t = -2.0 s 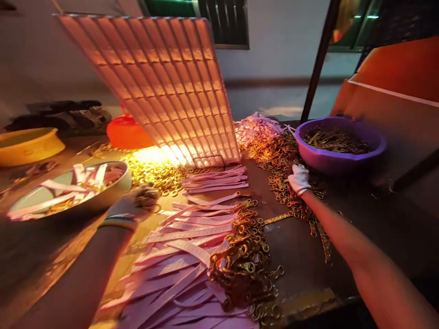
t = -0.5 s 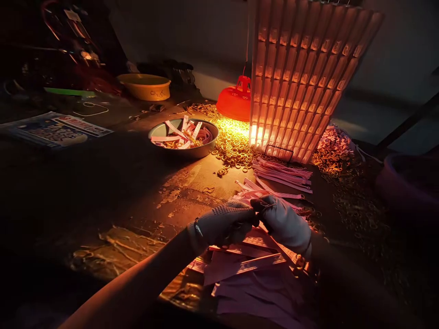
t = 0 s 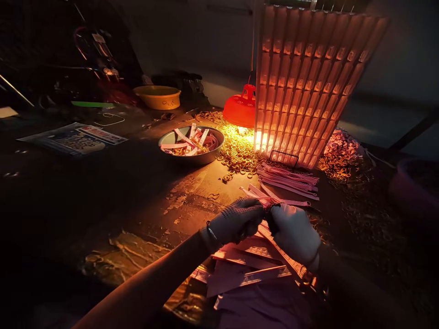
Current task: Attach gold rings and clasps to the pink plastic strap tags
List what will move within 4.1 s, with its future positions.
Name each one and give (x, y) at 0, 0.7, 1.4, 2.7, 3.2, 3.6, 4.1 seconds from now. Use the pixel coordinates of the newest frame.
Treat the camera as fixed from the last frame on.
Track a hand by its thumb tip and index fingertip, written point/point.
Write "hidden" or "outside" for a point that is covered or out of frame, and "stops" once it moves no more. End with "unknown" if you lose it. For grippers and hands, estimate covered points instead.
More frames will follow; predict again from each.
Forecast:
handful of gold rings: hidden (265, 180) (266, 212) (290, 240) (273, 203) hidden hidden
small bunch of gold clasps: (269, 211) hidden hidden (350, 262) (338, 326) (343, 258) (324, 244)
pink plastic strap tag: hidden (276, 195) (275, 226) (324, 231) (307, 242) (322, 219) (318, 237)
left hand: (267, 207)/(261, 218) (270, 166)/(272, 166) (271, 194)/(271, 194) (302, 218)/(306, 226) (284, 185)/(292, 186) (324, 215)/(310, 223) (329, 236)/(315, 247)
right hand: (269, 218)/(270, 223) (284, 206)/(289, 210) (277, 241)/(281, 248) (346, 265)/(335, 271) outside (339, 277)/(322, 254) (338, 261)/(327, 255)

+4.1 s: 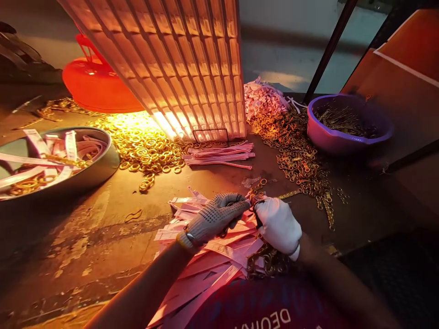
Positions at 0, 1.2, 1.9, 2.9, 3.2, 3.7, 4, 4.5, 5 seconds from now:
small bunch of gold clasps: (257, 205) (257, 199) hidden hidden hidden hidden hidden (244, 189) (236, 189)
pink plastic strap tag: (246, 205) (230, 201) hidden hidden hidden hidden hidden hidden hidden
left hand: (251, 201)/(243, 215) (209, 186)/(211, 191) (230, 173)/(234, 172) (230, 168)/(239, 169) (225, 168)/(233, 173) (233, 174)/(235, 174) (229, 174)/(233, 173) (222, 171)/(225, 174) (215, 168)/(220, 172)
right hand: (268, 212)/(261, 212) (253, 210)/(258, 201) (291, 166)/(290, 163) (76, 171)/(78, 164) outside/(14, 121) (278, 155)/(280, 151) (283, 167)/(287, 164) (231, 197)/(231, 188) (226, 189)/(227, 185)

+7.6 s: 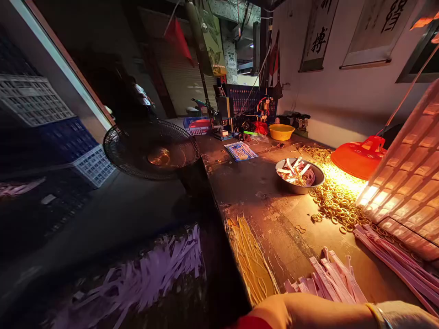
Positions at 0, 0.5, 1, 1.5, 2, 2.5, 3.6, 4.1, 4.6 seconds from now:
handful of gold rings: hidden hidden hidden outside outside outside (404, 309) hidden hidden

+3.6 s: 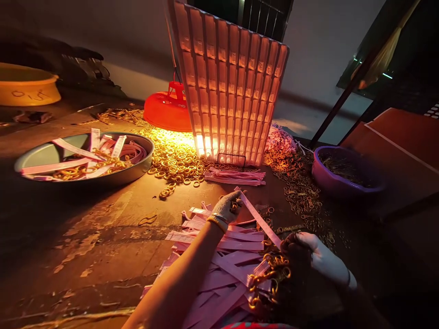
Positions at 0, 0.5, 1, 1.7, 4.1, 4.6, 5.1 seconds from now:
handful of gold rings: (235, 206) hidden hidden hidden outside outside hidden
small bunch of gold clasps: (289, 246) (267, 207) (265, 210) (267, 222) hidden hidden hidden
pink plastic strap tag: (260, 220) (257, 263) (253, 267) (251, 267) outside hidden hidden
left hand: (241, 190)/(244, 192) (259, 200)/(255, 206) (268, 212)/(260, 221) (274, 222)/(264, 228) (150, 272)/(154, 273) outside unknown
right hand: (287, 255)/(286, 261) (272, 212)/(263, 208) (271, 217)/(266, 213) (271, 231)/(268, 226) (292, 230)/(285, 223) (248, 289)/(239, 294) outside

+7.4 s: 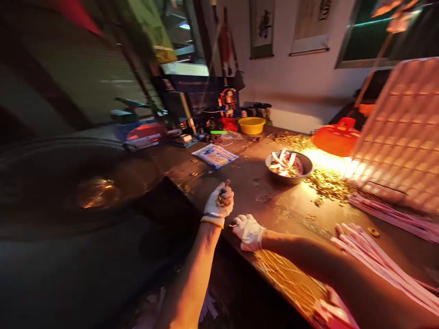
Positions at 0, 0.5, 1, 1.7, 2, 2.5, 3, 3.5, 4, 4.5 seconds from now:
handful of gold rings: (224, 198) (294, 229) (410, 279) (427, 280) (438, 302) outside outside outside outside outside
right hand: (238, 246)/(235, 237) (388, 230)/(384, 228) outside outside outside outside outside outside outside outside

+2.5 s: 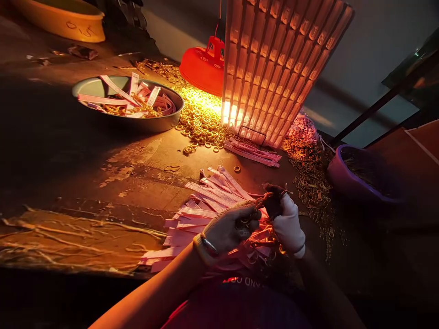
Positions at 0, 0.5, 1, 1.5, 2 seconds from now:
small bunch of gold clasps: (272, 195) (276, 203) (274, 207) (279, 204) (270, 204)
left hand: (256, 208)/(258, 209) (265, 211)/(261, 217) (258, 210)/(265, 204) (242, 205)/(249, 210) (256, 212)/(252, 219)
right hand: (266, 203)/(266, 189) (267, 211)/(267, 200) (266, 220)/(263, 209) (268, 211)/(269, 203) (262, 208)/(260, 200)

